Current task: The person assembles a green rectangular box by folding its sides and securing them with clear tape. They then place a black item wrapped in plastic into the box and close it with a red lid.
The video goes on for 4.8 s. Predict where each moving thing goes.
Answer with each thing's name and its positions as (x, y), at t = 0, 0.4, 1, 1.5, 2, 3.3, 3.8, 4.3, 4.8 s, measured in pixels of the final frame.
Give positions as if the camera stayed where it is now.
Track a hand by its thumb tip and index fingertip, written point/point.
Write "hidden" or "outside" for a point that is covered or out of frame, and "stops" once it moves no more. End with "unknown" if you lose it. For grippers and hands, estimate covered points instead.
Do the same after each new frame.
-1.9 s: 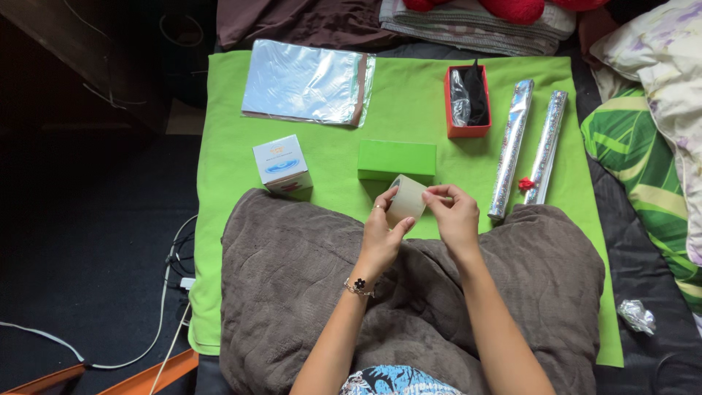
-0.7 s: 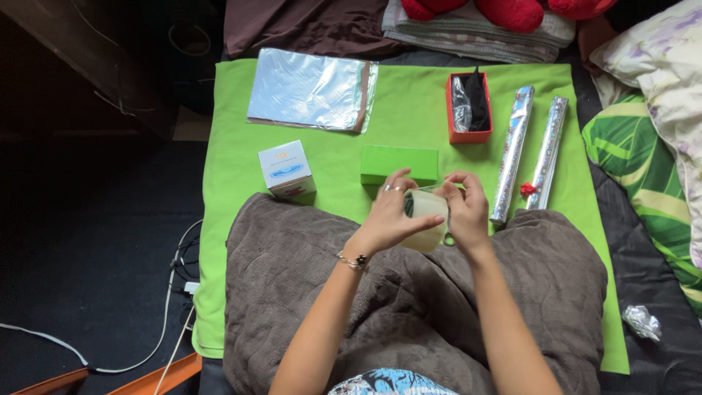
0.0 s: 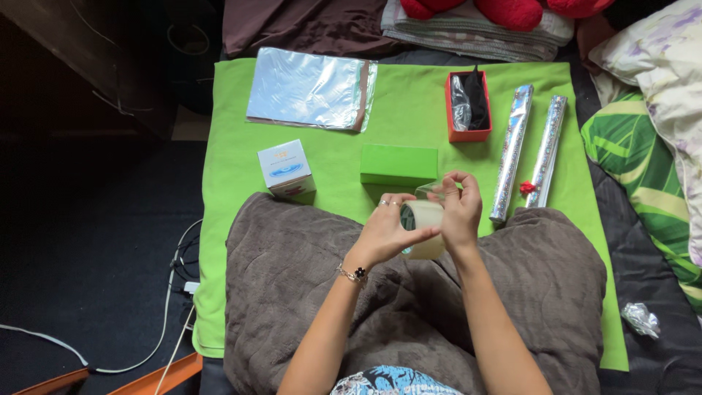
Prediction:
roll of clear tape: (422, 229) (420, 236) (414, 250) (387, 234) (382, 238) (403, 268) (405, 269) (408, 274) (407, 274)
scissors: (457, 230) (457, 230) (457, 230) (446, 209) (439, 213) (454, 225) stops
left hand: (436, 235)/(409, 199) (427, 233)/(408, 185) (427, 240)/(420, 198) (392, 221)/(378, 183) (384, 220)/(376, 188) (404, 253)/(408, 209) (408, 256)/(410, 211) stops
right hand: (448, 179)/(445, 180) (443, 182)/(440, 185) (433, 192)/(429, 193) (445, 226)/(459, 213) (446, 239)/(440, 228) (475, 239)/(457, 230) (485, 234)/(464, 229) (490, 246)/(465, 239) (487, 240)/(469, 235)

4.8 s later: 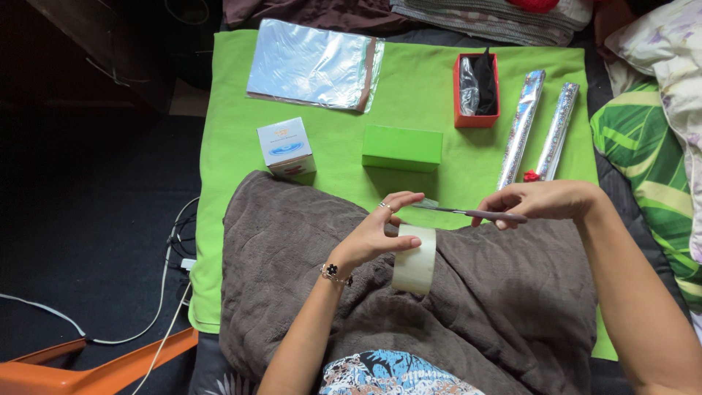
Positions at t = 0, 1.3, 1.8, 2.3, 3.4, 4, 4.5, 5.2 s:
roll of clear tape: (414, 259) (411, 263) (410, 264) (394, 252) (405, 240) (388, 190) (377, 202) (372, 198)
scissors: (469, 213) (472, 216) (476, 221) (481, 219) (435, 220) stops
left hand: (418, 244)/(423, 198) (411, 244)/(422, 201) (404, 245)/(424, 200) (388, 234)/(400, 185) (410, 225)/(409, 179) (397, 199)/(391, 147) (377, 198)/(353, 160) (368, 198)/(334, 171)
right hand: (497, 228)/(477, 223) (497, 233)/(474, 224) (506, 238)/(472, 233) (505, 237)/(487, 232) (418, 178)/(420, 180) (456, 170)/(453, 168) (458, 175)/(452, 174) (456, 178)/(451, 176)

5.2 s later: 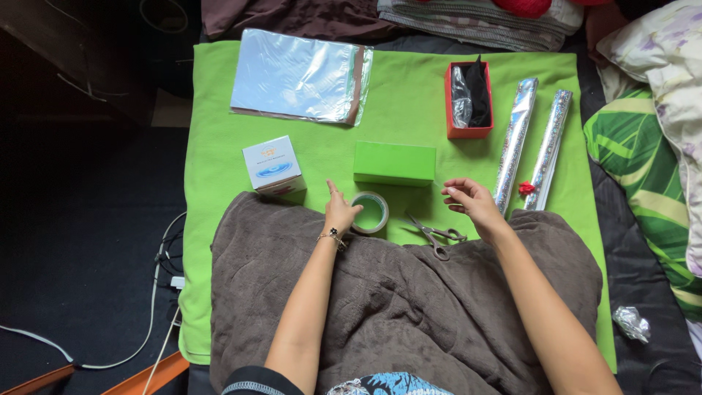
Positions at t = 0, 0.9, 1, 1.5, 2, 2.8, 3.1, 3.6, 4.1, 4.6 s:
left hand: (360, 208)/(324, 179) (411, 201)/(416, 171) (411, 201)/(416, 171) (411, 202)/(416, 172) (412, 203)/(416, 174) (406, 211)/(414, 184) stops
right hand: (452, 189)/(446, 186) (419, 153)/(423, 151) (419, 153)/(422, 152) (419, 153)/(423, 151) (428, 154)/(437, 136) (410, 161)/(437, 141) (420, 161)/(440, 141) (433, 160)/(435, 146) (415, 164)/(413, 154) (413, 165)/(415, 163)

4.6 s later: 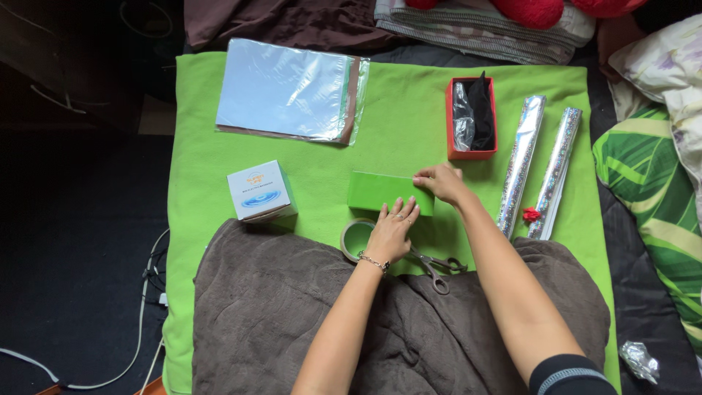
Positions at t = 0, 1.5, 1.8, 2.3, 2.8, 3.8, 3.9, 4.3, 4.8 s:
roll of clear tape: (360, 239) (380, 248) (399, 272) (395, 317) (395, 315) (386, 323) stops
scissors: (432, 266) (432, 266) (432, 266) (432, 266) (432, 266) (427, 246) (426, 244) (432, 247) (437, 294)
green rectangular box: (391, 193) (417, 166) stops
left hand: (403, 238)/(417, 205) (366, 228)/(370, 217) (390, 248)/(396, 238) (387, 290)/(394, 280) (388, 290)/(388, 267) (380, 306)/(384, 283) (380, 308)/(384, 285) (378, 308)/(380, 283) (373, 311)/(378, 282)
right hand: (415, 182)/(418, 178) (413, 208)/(407, 196) (413, 236)/(407, 229) (402, 283)/(400, 277) (407, 274)/(408, 274) (437, 266)/(441, 256) (435, 262)/(442, 250) (447, 268)/(446, 254) (454, 321)/(433, 300)

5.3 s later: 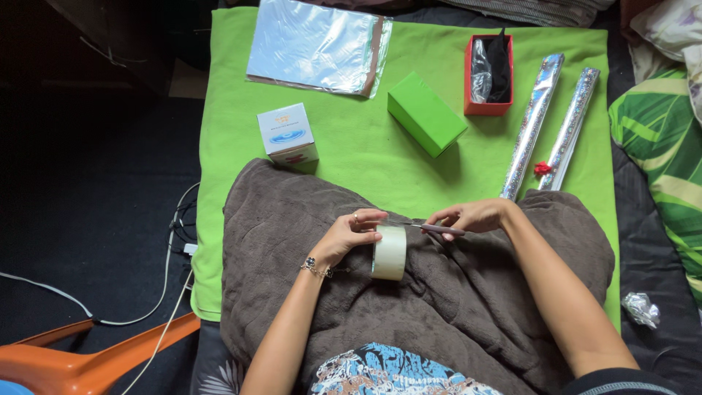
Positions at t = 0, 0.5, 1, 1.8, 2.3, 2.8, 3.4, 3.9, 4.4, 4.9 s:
scissors: (426, 227) (434, 225) (429, 224) (427, 225) (432, 225) (416, 224) (419, 219) (439, 204) (415, 200) (416, 202)
left hand: (380, 238)/(385, 217) (380, 238)/(384, 216) (379, 238)/(384, 215) (381, 237)/(386, 216) (380, 237)/(384, 214) (380, 237)/(385, 216) (381, 245)/(386, 211) (384, 241)/(370, 184) (376, 212)/(350, 160) (311, 154)/(293, 115)
right hand: (447, 240)/(425, 232) (454, 237)/(434, 231) (448, 238)/(428, 231) (448, 240)/(426, 231) (454, 240)/(433, 231) (435, 237)/(416, 231) (439, 230)/(421, 223) (443, 222)/(438, 203) (403, 223)/(410, 197) (406, 228)/(411, 202)

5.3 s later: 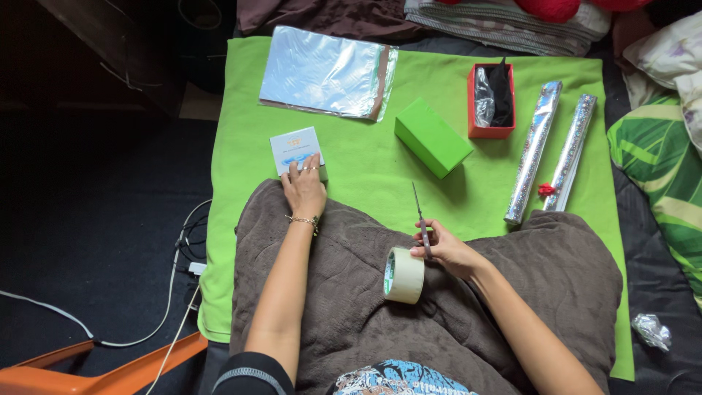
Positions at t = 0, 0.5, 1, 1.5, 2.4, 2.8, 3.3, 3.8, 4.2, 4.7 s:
scissors: (422, 226) (423, 224) (428, 226) (437, 223) (428, 221) (430, 218) (431, 231) (433, 203) (436, 200) (460, 219)
left hand: (316, 179)/(316, 154) (317, 184)/(318, 157) (357, 184)/(345, 159) (408, 257)/(401, 219) (414, 268)/(402, 216) (419, 268)/(397, 212) (422, 257)/(410, 241) (416, 261)/(406, 222) (418, 266)/(423, 238) (410, 264)/(414, 223)
right hand: (413, 253)/(417, 227) (415, 252)/(417, 225) (418, 253)/(420, 226) (426, 252)/(426, 224) (418, 244)/(424, 229) (425, 231)/(430, 220) (436, 236)/(439, 228) (424, 221)/(434, 213) (426, 221)/(434, 210) (455, 241)/(453, 222)

